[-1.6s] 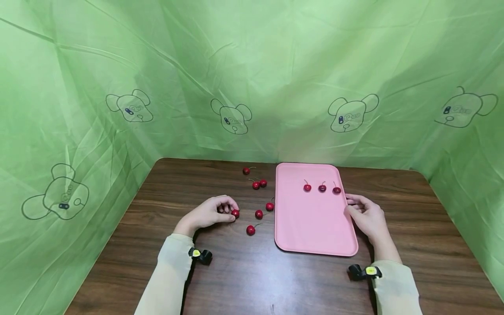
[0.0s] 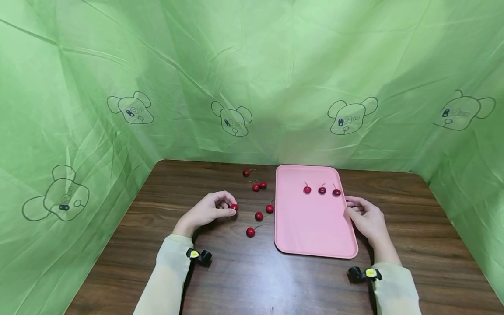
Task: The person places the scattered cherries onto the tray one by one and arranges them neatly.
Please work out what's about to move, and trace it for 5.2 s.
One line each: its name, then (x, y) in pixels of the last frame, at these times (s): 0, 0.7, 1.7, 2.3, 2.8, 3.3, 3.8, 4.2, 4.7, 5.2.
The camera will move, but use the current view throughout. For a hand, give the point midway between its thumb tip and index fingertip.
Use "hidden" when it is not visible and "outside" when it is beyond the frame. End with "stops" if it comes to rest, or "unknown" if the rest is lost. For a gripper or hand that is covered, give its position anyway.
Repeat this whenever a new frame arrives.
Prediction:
red cherry: (235, 207) (243, 186) (278, 171) (289, 183) (291, 186) stops
left hand: (233, 211) (244, 189) (280, 173) (290, 184) (291, 188) (291, 189) (291, 189) (291, 186) (283, 177) (268, 181)

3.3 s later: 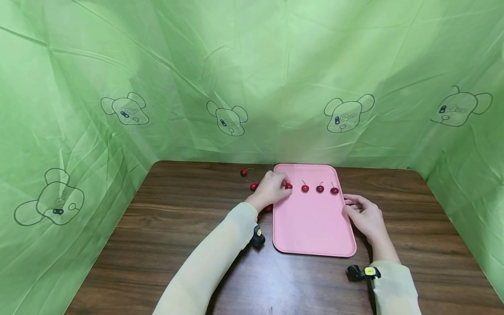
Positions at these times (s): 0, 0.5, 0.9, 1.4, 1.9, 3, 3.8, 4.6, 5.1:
left hand: (289, 188) (289, 188) (288, 186) (280, 176) (265, 181) (242, 218) (248, 229) (248, 234) (248, 235)

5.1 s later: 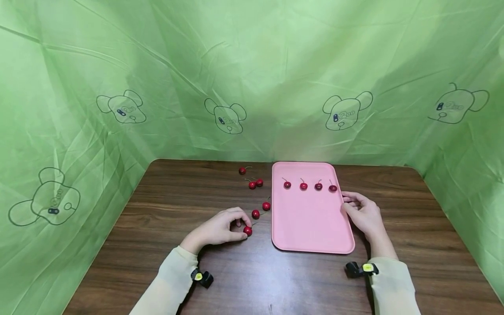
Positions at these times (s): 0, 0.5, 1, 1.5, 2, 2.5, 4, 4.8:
red cherry: (247, 230) (248, 231) (248, 229) (249, 222) (260, 202) (294, 198) (332, 202) (335, 205)
left hand: (247, 234) (247, 235) (247, 233) (248, 225) (260, 206) (294, 201) (334, 205) (337, 206)

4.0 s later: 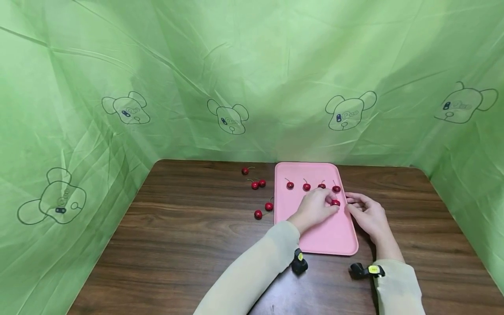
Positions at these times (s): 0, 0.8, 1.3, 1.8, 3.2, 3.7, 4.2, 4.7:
left hand: (337, 205) (340, 207) (340, 206) (331, 196) (258, 193) (254, 201) (258, 210) (258, 213)

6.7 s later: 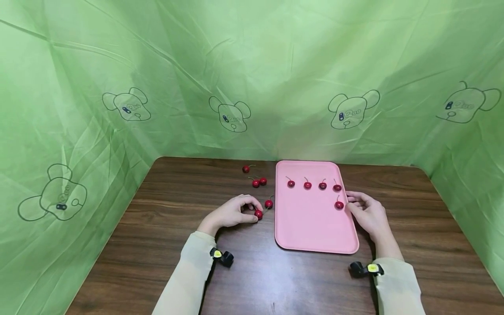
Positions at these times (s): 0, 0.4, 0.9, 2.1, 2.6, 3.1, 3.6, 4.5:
red cherry: (258, 214) (257, 212) (257, 209) (265, 183) (288, 184) (307, 186) (321, 189) (326, 200)
left hand: (258, 217) (257, 216) (257, 213) (265, 185) (290, 186) (310, 188) (324, 191) (329, 202)

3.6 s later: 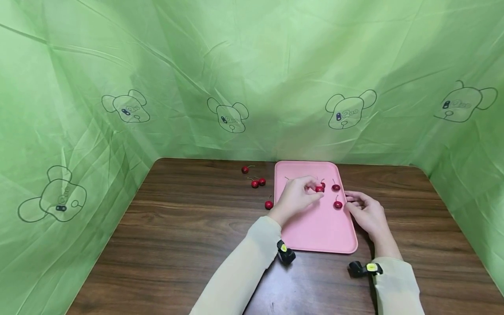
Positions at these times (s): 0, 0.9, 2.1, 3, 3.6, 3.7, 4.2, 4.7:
red cherry: (320, 189) (324, 200) stops
left hand: (322, 191) (327, 202) (326, 205) (319, 189) (308, 180) (303, 180) (279, 183) (270, 196)

